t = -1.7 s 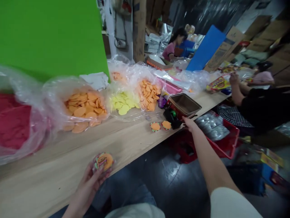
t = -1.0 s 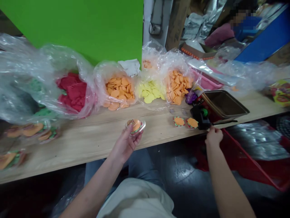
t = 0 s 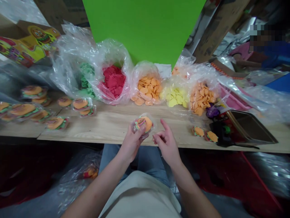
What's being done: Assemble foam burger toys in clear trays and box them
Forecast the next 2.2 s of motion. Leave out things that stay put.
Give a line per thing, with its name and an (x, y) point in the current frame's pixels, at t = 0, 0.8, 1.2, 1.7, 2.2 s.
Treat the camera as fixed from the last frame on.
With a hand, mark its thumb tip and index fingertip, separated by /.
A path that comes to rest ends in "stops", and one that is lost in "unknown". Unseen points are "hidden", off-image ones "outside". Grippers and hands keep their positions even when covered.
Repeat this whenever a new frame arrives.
foam burger toy in closed clear pack: (143, 125) (137, 122) (109, 128) (30, 122) (30, 118)
left hand: (144, 126)/(142, 120) (139, 125)/(134, 118) (112, 132)/(108, 123) (22, 118)/(28, 121) (3, 120)/(2, 120)
right hand: (155, 136)/(161, 120) (154, 136)/(153, 135) (117, 140)/(116, 140) (115, 144)/(113, 146) (112, 136)/(111, 138)

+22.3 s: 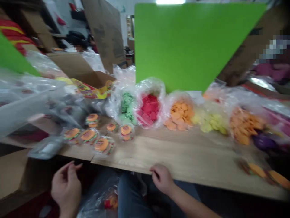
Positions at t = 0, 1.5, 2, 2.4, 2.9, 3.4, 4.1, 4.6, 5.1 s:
foam burger toy in clear tray: (255, 170) (255, 170) (255, 170) (225, 167) (211, 169) (210, 170) (212, 175) outside outside
clear plastic tray lid: hidden (253, 152) (253, 152) (237, 151) (236, 166) (228, 173) (231, 176) outside outside
left hand: (75, 167)/(74, 161) (188, 153)/(182, 149) (243, 178)/(242, 176) (230, 167)/(229, 168) (213, 168)/(212, 169) (218, 164)/(214, 166) (220, 172)/(214, 171) outside outside/(200, 217)
right hand: (154, 174)/(149, 174) (267, 174)/(274, 172) (246, 147)/(244, 142) (241, 148)/(237, 148) (243, 176)/(233, 163) (241, 188)/(237, 174) (250, 187)/(241, 181) outside outside

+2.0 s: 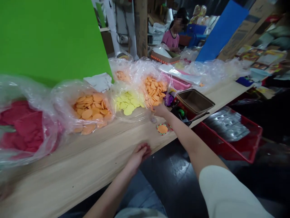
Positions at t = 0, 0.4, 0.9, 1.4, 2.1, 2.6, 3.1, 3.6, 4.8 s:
foam burger toy in clear tray: (162, 129) (146, 139) (134, 150) (135, 151) (138, 153) outside outside (116, 195) outside
clear plastic tray lid: (155, 118) (147, 122) (132, 147) (134, 153) (135, 155) outside outside (100, 215) outside
left hand: (147, 147)/(148, 145) (138, 145)/(140, 144) (125, 155)/(125, 157) (124, 152)/(128, 152) (128, 157)/(129, 156) outside outside (86, 215)/(94, 204) outside
right hand: (155, 114)/(154, 110) (150, 118)/(150, 119) (143, 149)/(135, 143) (147, 156)/(143, 147) (151, 152)/(149, 149) outside outside (121, 196)/(122, 202) outside

